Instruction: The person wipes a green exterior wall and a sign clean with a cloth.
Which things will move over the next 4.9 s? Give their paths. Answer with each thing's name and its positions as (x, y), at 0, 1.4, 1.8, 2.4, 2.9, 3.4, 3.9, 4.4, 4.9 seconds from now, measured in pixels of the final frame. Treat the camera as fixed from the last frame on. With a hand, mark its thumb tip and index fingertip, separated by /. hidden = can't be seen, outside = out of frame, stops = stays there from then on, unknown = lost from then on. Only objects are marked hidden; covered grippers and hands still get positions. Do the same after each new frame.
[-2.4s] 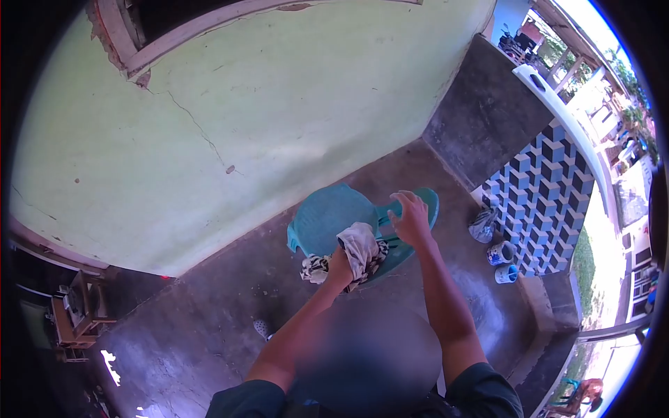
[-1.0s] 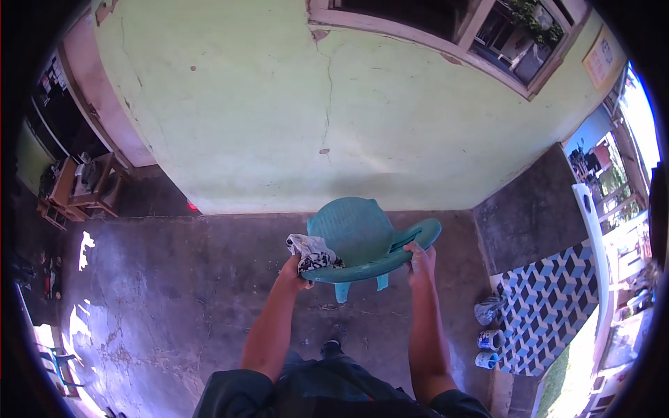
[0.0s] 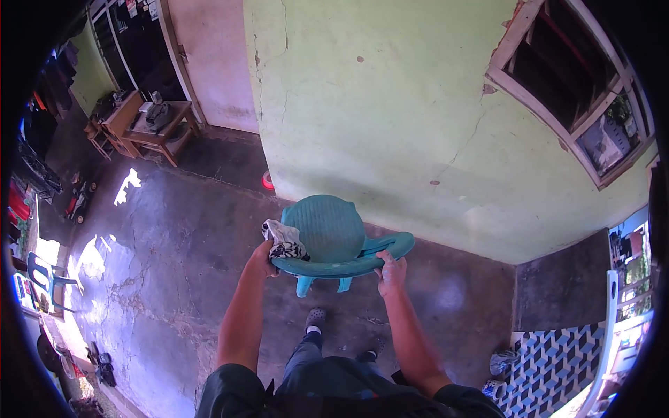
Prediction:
teal plastic chair: (332, 240) (332, 255) (308, 208) stops
grey and black patterned cloth: (284, 240) (285, 246) (281, 225) (299, 122) (287, 68) (296, 5) (259, 33) (293, 1) (292, 3)
left hand: (275, 237)/(286, 241) (281, 245)/(288, 245) (272, 216)/(277, 219) (268, 103)/(288, 77) (288, 78)/(299, 59) (248, 32)/(245, 21) (254, 48)/(249, 33) (254, 54)/(247, 35) (250, 63)/(246, 44)
right hand: (380, 252)/(386, 248) (371, 289)/(382, 286) (323, 207)/(357, 202) (298, 137)/(295, 136) (283, 56)/(292, 47) outside (250, 45)/(249, 23) (282, 5)/outside (286, 4)/outside

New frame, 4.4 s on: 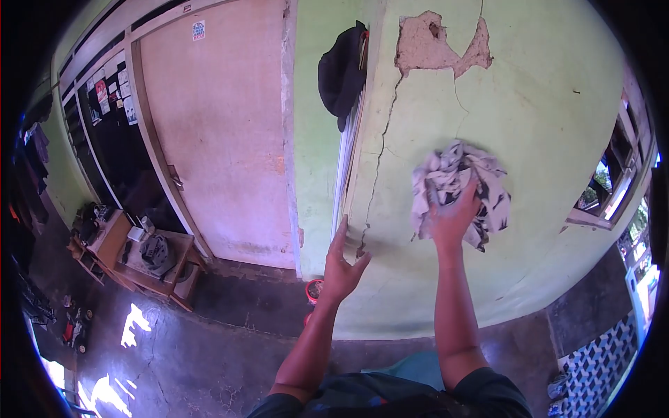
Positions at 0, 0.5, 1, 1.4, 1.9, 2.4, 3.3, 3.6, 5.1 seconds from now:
grey and black patterned cloth: (460, 192) (450, 190) (463, 189) (457, 165) (503, 145) (500, 153) (532, 146) (546, 138) (552, 109)
left hand: (368, 254)/(344, 217) (359, 264)/(339, 229) (372, 192)/(361, 141) (400, 152)/(372, 94) (405, 152)/(367, 100) (398, 158)/(364, 109) (391, 167)/(369, 115) (445, 169)/(473, 124) (547, 102)/(577, 92)
right hand: (430, 186)/(469, 166) (430, 183)/(468, 164) (445, 177)/(478, 149) (436, 193)/(453, 140) (480, 141)/(524, 134) (474, 142)/(516, 136) (518, 134)/(554, 128) (537, 134)/(554, 115) (573, 137)/(584, 117)

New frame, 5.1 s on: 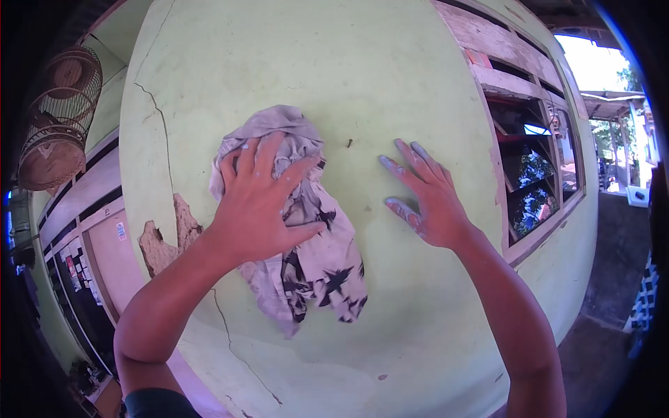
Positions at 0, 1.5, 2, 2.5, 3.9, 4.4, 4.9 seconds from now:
grey and black patterned cloth: (290, 217) (264, 0) outside outside outside outside outside
left hand: (290, 211)/(311, 157) (261, 1)/outside outside outside outside outside outside
right hand: (395, 200)/(386, 160) outside outside outside outside outside outside

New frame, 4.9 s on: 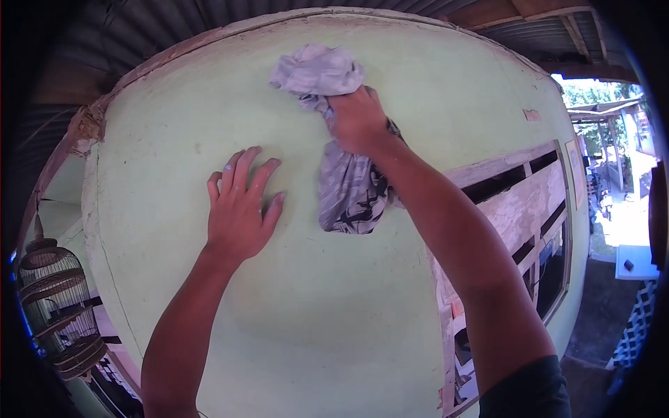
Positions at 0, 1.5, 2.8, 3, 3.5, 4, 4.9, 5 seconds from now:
grey and black patterned cloth: (341, 134) (273, 163) (123, 274) (127, 292) (107, 206) (186, 155) (106, 211) (125, 202)
left hand: (274, 197)/(273, 164) (259, 168)/(239, 141) (121, 261)/(102, 248) (127, 279)/(111, 266) (98, 193)/(92, 179) (196, 141)/(188, 119) (83, 183)/(107, 160) (101, 175)/(134, 158)
right hand: (330, 119)/(324, 90) (299, 174)/(288, 130) (263, 197)/(243, 160) (246, 186)/(232, 149) (193, 185)/(191, 147) (212, 184)/(207, 145) (200, 183)/(198, 149) (197, 178)/(198, 142)

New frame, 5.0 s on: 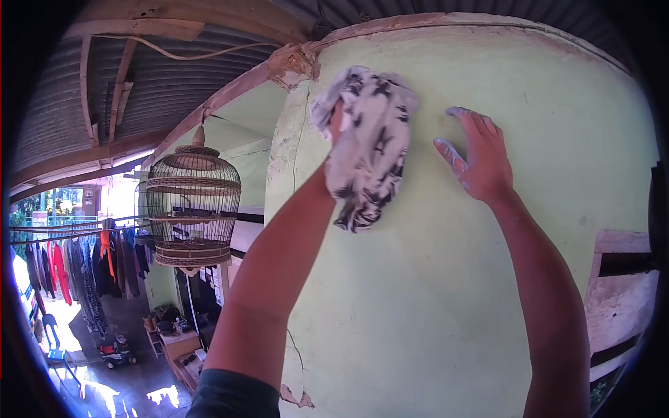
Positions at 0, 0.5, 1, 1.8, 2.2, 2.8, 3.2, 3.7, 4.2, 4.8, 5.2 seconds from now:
grey and black patterned cloth: (368, 141) (513, 205) (525, 187) (467, 67) (585, 90) (529, 61) (627, 120) (533, 54) (627, 111) (599, 89) (493, 59)
left hand: (346, 105)/(391, 104) (509, 146)/(517, 112) (522, 152)/(524, 114) (461, 123)/(455, 98) (461, 124)/(461, 101) (532, 123)/(533, 97) (537, 130)/(536, 105) (533, 131)/(533, 111) (534, 131)/(533, 110) (530, 129)/(525, 107) (528, 132)/(524, 109)
right hand: (443, 149)/(450, 117) (500, 172)/(522, 114) (525, 165)/(517, 133) (462, 46)/(461, 19) (584, 70)/(591, 58) (532, 48)/(526, 24) unknown

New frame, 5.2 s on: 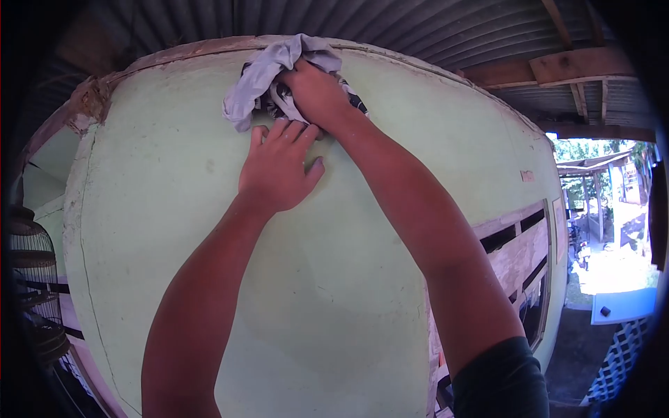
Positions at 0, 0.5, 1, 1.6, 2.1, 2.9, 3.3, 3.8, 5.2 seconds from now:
grey and black patterned cloth: (284, 84) (454, 103) (484, 163) (383, 114) (271, 150) (283, 92) (156, 95) (325, 79) (183, 162)
left hand: (315, 162)/(312, 136) (313, 159)/(316, 138) (313, 161)/(314, 140) (312, 200)/(314, 164) (278, 172)/(263, 141) (305, 91)/(296, 64) (170, 80)/(152, 74) (367, 82)/(359, 62) (211, 143)/(198, 120)
right hand: (290, 85)/(280, 77) (441, 107)/(452, 92) (476, 156)/(486, 140) (360, 129)/(371, 102) (275, 188)/(268, 158) (373, 139)/(379, 121) (369, 140)/(377, 123) (368, 143)/(380, 126) (367, 140)/(383, 128)

